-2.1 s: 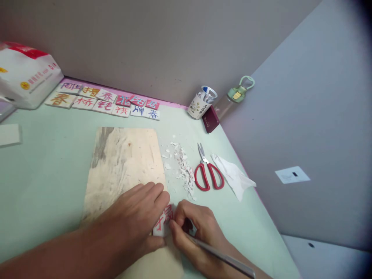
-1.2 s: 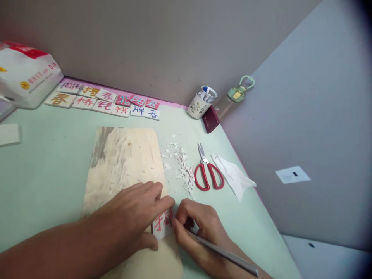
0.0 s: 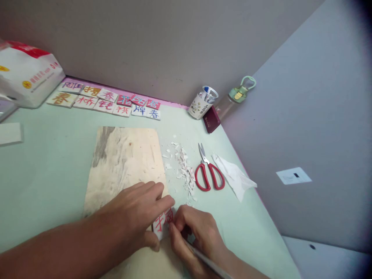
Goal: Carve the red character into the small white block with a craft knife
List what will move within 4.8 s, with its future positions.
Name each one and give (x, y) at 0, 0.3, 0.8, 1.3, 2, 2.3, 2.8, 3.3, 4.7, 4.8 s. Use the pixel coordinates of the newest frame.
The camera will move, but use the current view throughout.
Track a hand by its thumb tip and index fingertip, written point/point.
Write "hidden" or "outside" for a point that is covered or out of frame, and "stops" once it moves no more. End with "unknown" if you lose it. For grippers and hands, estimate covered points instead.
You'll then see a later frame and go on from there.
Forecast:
small white block with red character: (164, 222) (164, 223) (164, 223) (164, 223) (158, 214) (156, 217) (157, 216) (161, 212) stops
silver craft knife: (203, 259) (202, 260) (201, 261) (200, 262) (208, 250) (207, 243) (206, 240) (207, 239) (204, 245) (204, 248)
left hand: (146, 242)/(164, 213) (146, 243)/(164, 214) (147, 243)/(164, 214) (148, 243)/(165, 213) (141, 223)/(153, 206) (142, 230)/(150, 211) (140, 218)/(148, 210) (147, 216)/(157, 206) stops
right hand: (175, 227)/(184, 241) (174, 227)/(183, 241) (173, 232)/(182, 243) (173, 231)/(180, 243) (173, 219)/(181, 235) (172, 216)/(181, 232) (173, 214)/(183, 228) (174, 209)/(185, 225) (171, 215)/(182, 230) (171, 217)/(181, 233)

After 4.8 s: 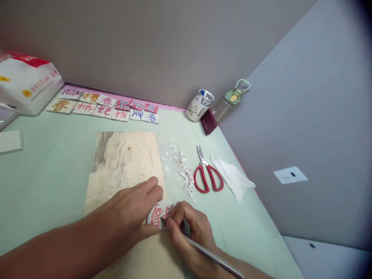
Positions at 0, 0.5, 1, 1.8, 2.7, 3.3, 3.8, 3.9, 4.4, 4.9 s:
silver craft knife: (203, 250) (182, 261) (183, 255) (200, 248) (200, 253) (202, 254) (205, 249) (205, 248) (199, 252) (183, 255)
left hand: (149, 221)/(157, 209) (147, 222)/(160, 210) (157, 210)/(157, 223) (144, 220)/(159, 210) (143, 219)/(158, 213) (144, 220)/(158, 213) (144, 223)/(158, 210) (143, 225)/(158, 209) (139, 228)/(156, 210) (146, 221)/(155, 207)
right hand: (170, 220)/(180, 235) (170, 229)/(170, 256) (169, 228)/(168, 250) (171, 223)/(177, 238) (172, 224)/(179, 242) (173, 224)/(181, 240) (173, 222)/(181, 235) (173, 223)/(181, 235) (172, 223)/(179, 238) (168, 228)/(173, 246)

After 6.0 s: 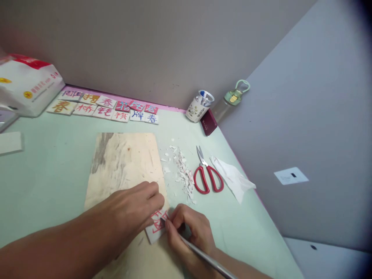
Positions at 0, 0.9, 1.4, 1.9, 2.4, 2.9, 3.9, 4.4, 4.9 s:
silver craft knife: (199, 253) (202, 237) (177, 263) (182, 258) (183, 257) (185, 256) (199, 229) (199, 232) (206, 233)
left hand: (147, 212)/(151, 221) (135, 229)/(155, 222) (150, 221)/(157, 229) (148, 215)/(158, 227) (150, 213)/(162, 220) unknown
right hand: (170, 220)/(178, 238) (169, 218)/(181, 233) (168, 231)/(163, 256) (168, 226)/(165, 248) (168, 225)/(166, 247) (168, 225)/(168, 246) (166, 220)/(180, 225) (167, 223)/(182, 226) (173, 223)/(188, 229)

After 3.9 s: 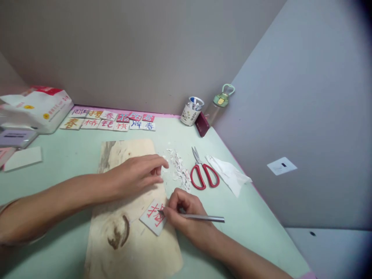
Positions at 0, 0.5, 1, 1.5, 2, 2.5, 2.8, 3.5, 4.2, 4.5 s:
silver craft knife: (194, 216) (193, 218) (198, 218) (197, 224) (196, 224) (197, 225) (197, 225) (195, 231) stops
left hand: (159, 178)/(166, 173) (151, 227)/(167, 189) (147, 224)/(161, 192) (147, 223)/(162, 195) (147, 224)/(163, 196) (147, 222)/(161, 196) (149, 222)/(162, 197) (148, 222)/(164, 198) (143, 221)/(165, 207) (145, 221)/(161, 210)
right hand: (164, 210)/(176, 214) (165, 213)/(178, 215) (170, 212)/(182, 215) (167, 217)/(178, 221) (166, 216)/(176, 221) stops

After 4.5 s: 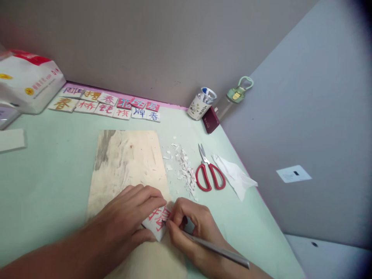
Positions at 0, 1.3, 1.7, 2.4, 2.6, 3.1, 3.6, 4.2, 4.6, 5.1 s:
silver craft knife: (209, 245) (208, 254) (208, 255) (206, 237) (207, 238) (188, 257) (163, 240) (172, 255) (176, 258) (177, 256)
left hand: (146, 224)/(165, 214) (134, 237)/(165, 212) (138, 239)/(166, 211) (145, 238)/(152, 222) (148, 239)/(160, 214) (148, 236)/(157, 224) (155, 229)/(157, 224) (156, 211)/(158, 228) (154, 207)/(155, 226) (151, 207)/(150, 224)
right hand: (172, 224)/(182, 234) (175, 226)/(183, 239) (173, 228)/(184, 240) (172, 217)/(187, 231) (172, 217)/(186, 233) (171, 227)/(176, 250) (167, 236)/(162, 268) (167, 231)/(161, 258) (170, 232)/(164, 258) (168, 231)/(165, 256)

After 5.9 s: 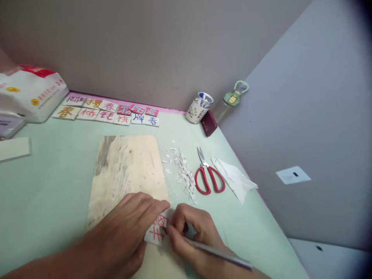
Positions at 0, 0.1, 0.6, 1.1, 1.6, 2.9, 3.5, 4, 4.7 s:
small white block with red character: (157, 229) (157, 230) (156, 233) (156, 234) (156, 234) (160, 228) (160, 225) (164, 222) (163, 214)
silver craft knife: (208, 249) (211, 241) (207, 239) (206, 245) (205, 247) (202, 244) (202, 255) (174, 261) (173, 256)
left hand: (140, 235)/(171, 211) (137, 235)/(172, 209) (137, 229)/(167, 204) (139, 229)/(167, 205) (139, 228)/(166, 206) (151, 233)/(168, 212) (149, 225)/(164, 214) (153, 225)/(160, 216) (154, 213)/(148, 218)
right hand: (171, 229)/(184, 241) (175, 225)/(189, 235) (173, 225)/(185, 234) (172, 225)/(183, 236) (172, 227)/(181, 237) (168, 223)/(180, 236) (168, 223)/(178, 241) (167, 230)/(168, 258) (168, 230)/(168, 256)

